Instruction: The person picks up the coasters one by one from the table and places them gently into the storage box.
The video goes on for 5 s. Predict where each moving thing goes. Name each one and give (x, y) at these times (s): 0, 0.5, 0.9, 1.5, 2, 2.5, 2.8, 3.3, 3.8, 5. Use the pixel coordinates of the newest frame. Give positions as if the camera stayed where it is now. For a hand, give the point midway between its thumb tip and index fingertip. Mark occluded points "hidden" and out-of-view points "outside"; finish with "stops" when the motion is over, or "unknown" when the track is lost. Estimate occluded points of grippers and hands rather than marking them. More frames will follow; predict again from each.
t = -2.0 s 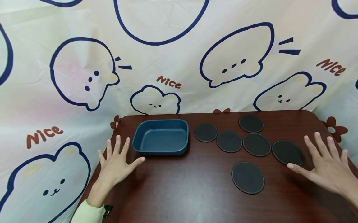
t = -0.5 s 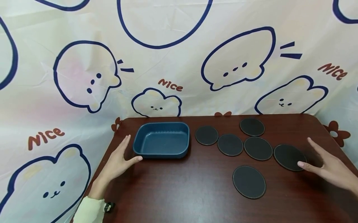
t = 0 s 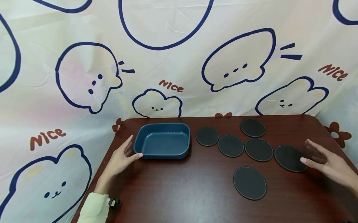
round black coaster: (291, 159) (291, 159) (291, 159) (291, 159) (292, 158) (294, 160) (296, 158) (287, 151) (279, 146) (262, 139)
right hand: (300, 147) (298, 147) (295, 148) (290, 153) (291, 153) (295, 153) (298, 152) (291, 146) (284, 143) (269, 136)

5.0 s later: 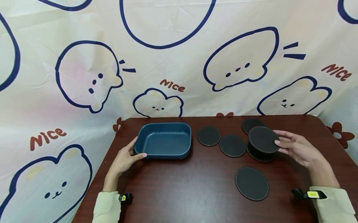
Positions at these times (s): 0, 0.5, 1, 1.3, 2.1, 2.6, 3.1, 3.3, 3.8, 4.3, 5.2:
round black coaster: (264, 139) (254, 138) (244, 138) (238, 137) (227, 136) (220, 138) (212, 137) (208, 137) (201, 136) (193, 135) (183, 136)
right hand: (271, 136) (261, 136) (250, 134) (243, 133) (233, 131) (225, 133) (217, 132) (214, 131) (207, 130) (199, 129) (188, 130)

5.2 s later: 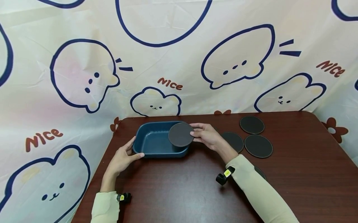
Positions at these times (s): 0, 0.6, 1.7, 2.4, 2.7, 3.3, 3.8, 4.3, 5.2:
round black coaster: (181, 134) (175, 135) (171, 136) (172, 138) (175, 139) (175, 143) stops
right hand: (186, 129) (180, 128) (175, 130) (174, 130) (175, 129) (190, 128) (210, 130) (229, 136) (249, 158)

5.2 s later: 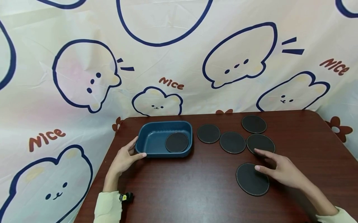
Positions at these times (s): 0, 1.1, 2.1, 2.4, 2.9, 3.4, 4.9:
round black coaster: (252, 180) (253, 180) (252, 175) (251, 171) (251, 162) (250, 155) (238, 144)
right hand: (251, 158) (247, 174) (250, 166) (253, 162) (255, 155) (257, 151) (245, 139)

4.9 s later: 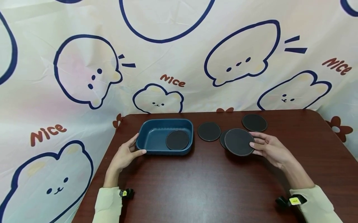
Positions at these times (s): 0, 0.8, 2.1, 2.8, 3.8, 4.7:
round black coaster: (239, 142) (234, 138) (218, 134) (205, 134) (191, 130) (182, 130)
right hand: (245, 138) (240, 133) (224, 129) (211, 129) (196, 124) (187, 124)

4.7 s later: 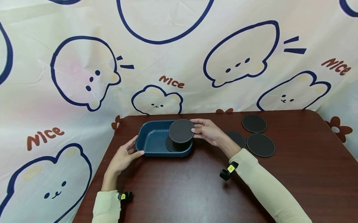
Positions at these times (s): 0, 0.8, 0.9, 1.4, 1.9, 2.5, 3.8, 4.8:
round black coaster: (182, 131) (177, 134) (177, 134) (177, 135) (179, 137) (179, 141) stops
right hand: (187, 125) (181, 127) (181, 127) (180, 128) (180, 128) (201, 122) (251, 127) (258, 141)

